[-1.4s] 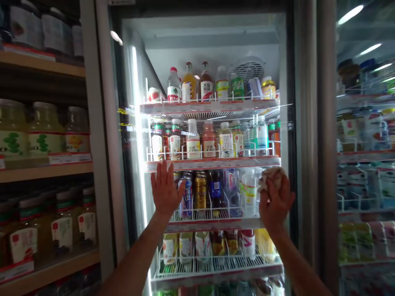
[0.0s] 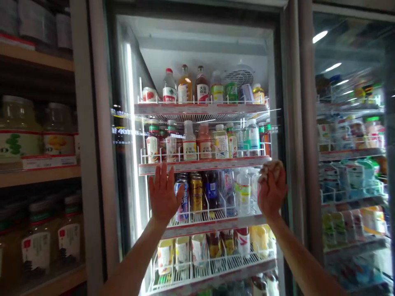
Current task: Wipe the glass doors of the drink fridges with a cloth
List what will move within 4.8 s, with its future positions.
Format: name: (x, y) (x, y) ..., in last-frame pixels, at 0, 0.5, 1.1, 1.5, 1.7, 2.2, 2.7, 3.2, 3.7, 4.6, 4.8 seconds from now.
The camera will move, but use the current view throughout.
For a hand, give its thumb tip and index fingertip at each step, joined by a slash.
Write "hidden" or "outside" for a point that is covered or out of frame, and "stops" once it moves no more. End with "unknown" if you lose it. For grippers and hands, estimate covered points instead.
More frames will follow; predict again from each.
crumpled beige cloth: (270, 171) (246, 163) (218, 153) (224, 137) (265, 125) (269, 110) (265, 105) (244, 98) (245, 106) (270, 112) (206, 133)
left hand: (182, 184)/(172, 167) (180, 183)/(172, 167) (185, 155)/(172, 140) (183, 156)/(172, 141) (176, 152)/(168, 137) (169, 139)/(160, 123) (168, 139)/(160, 122) (169, 139)/(160, 123) (168, 140)/(160, 124) stops

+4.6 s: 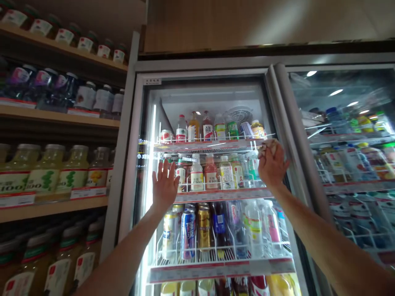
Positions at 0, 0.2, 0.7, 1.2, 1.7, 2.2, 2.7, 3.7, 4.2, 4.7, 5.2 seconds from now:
crumpled beige cloth: (268, 149) (211, 169) (212, 176) (220, 166) (237, 168) (234, 169) (240, 154) (148, 159) (161, 151) (174, 142) (189, 149)
left hand: (177, 176)/(173, 163) (177, 176)/(173, 164) (177, 178)/(174, 165) (177, 184)/(175, 170) (177, 187)/(174, 173) (177, 187)/(174, 173) (176, 188)/(174, 174) (152, 166)/(145, 155) (197, 189)/(192, 195) (188, 147)/(187, 137) (196, 155)/(196, 144)
right hand: (259, 157)/(261, 149) (220, 178)/(216, 168) (221, 185)/(216, 175) (224, 180)/(221, 170) (241, 181)/(238, 171) (234, 181)/(230, 170) (230, 166)/(230, 157) unknown

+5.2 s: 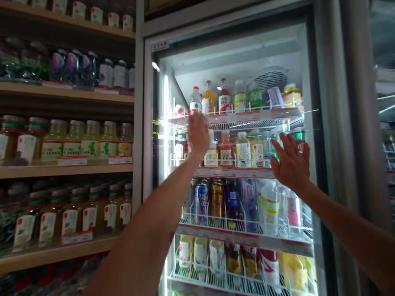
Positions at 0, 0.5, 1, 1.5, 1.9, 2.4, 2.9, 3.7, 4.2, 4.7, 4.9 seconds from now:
crumpled beige cloth: (199, 122) (211, 134) (238, 142) (241, 147) (228, 143) (224, 151) (236, 172) (179, 159) (175, 165) (186, 165) (204, 178)
left hand: (206, 127)/(206, 115) (214, 141)/(217, 130) (234, 151)/(239, 140) (236, 159)/(244, 148) (228, 151)/(232, 140) (223, 162)/(227, 150) (228, 180)/(238, 171) (188, 166)/(185, 154) (185, 169)/(179, 158) (197, 173)/(194, 158) (208, 188)/(212, 175)

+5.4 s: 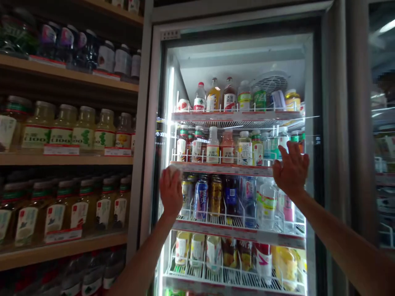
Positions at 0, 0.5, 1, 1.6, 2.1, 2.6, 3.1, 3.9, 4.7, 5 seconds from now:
crumpled beige cloth: (173, 173) (171, 174) (182, 162) (242, 158) (244, 151) (211, 140) (189, 127) (228, 141) (219, 142) (287, 126)
left hand: (189, 183)/(190, 172) (186, 181)/(186, 169) (195, 172)/(195, 159) (235, 167)/(245, 158) (235, 163)/(247, 155) (212, 149)/(217, 140) (197, 134)/(197, 123) (224, 153)/(229, 142) (197, 163)/(189, 147) (198, 163)/(190, 148)
right hand: (276, 161)/(279, 145) (277, 161)/(279, 147) (277, 161)/(280, 147) (277, 168)/(282, 152) (278, 168)/(282, 152) (278, 168)/(282, 153) (277, 168)/(282, 153) (278, 168)/(282, 152) (221, 145)/(218, 132) (278, 133)/(281, 122)

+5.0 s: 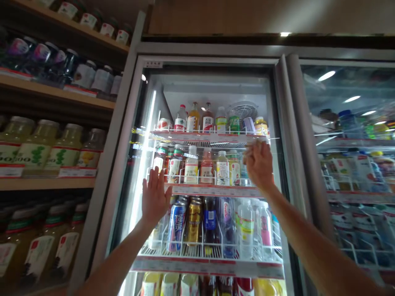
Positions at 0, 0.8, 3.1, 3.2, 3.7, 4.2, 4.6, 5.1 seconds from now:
crumpled beige cloth: (254, 150) (265, 145) (243, 243) (221, 258) (242, 229) (272, 202) (255, 192) (263, 171)
left hand: (170, 187)/(162, 170) (171, 190)/(163, 172) (175, 223)/(171, 203) stops
right hand: (247, 157)/(250, 147) (253, 151)/(257, 142) (243, 261)/(242, 240) (235, 273)/(227, 252) (244, 240)/(240, 222) (254, 215)/(255, 199) (245, 204)/(246, 188) (251, 183)/(253, 168)

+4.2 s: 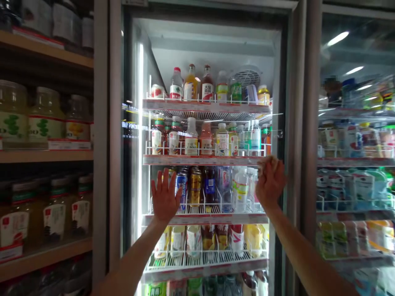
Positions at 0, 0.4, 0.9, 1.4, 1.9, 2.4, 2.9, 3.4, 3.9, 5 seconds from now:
crumpled beige cloth: (268, 165) (254, 157) (263, 138) (247, 114) (220, 102) (197, 95) (127, 108) (123, 170) (154, 194) (233, 151)
left hand: (179, 187)/(174, 172) (179, 187)/(174, 172) (178, 187)/(174, 172) (164, 152)/(161, 137) (165, 138)/(161, 124) (154, 139)/(151, 126) (105, 141)/(101, 127) (96, 139)/(93, 125) (130, 168)/(127, 153) (174, 189)/(169, 173)
right hand: (251, 177)/(253, 163) (244, 168)/(245, 155) (250, 149)/(254, 136) (242, 127)/(242, 116) (222, 114)/(218, 103) (200, 110)/(195, 98) (141, 118)/(129, 109) (134, 170)/(116, 169) (169, 182)/(151, 180) (231, 171)/(226, 159)

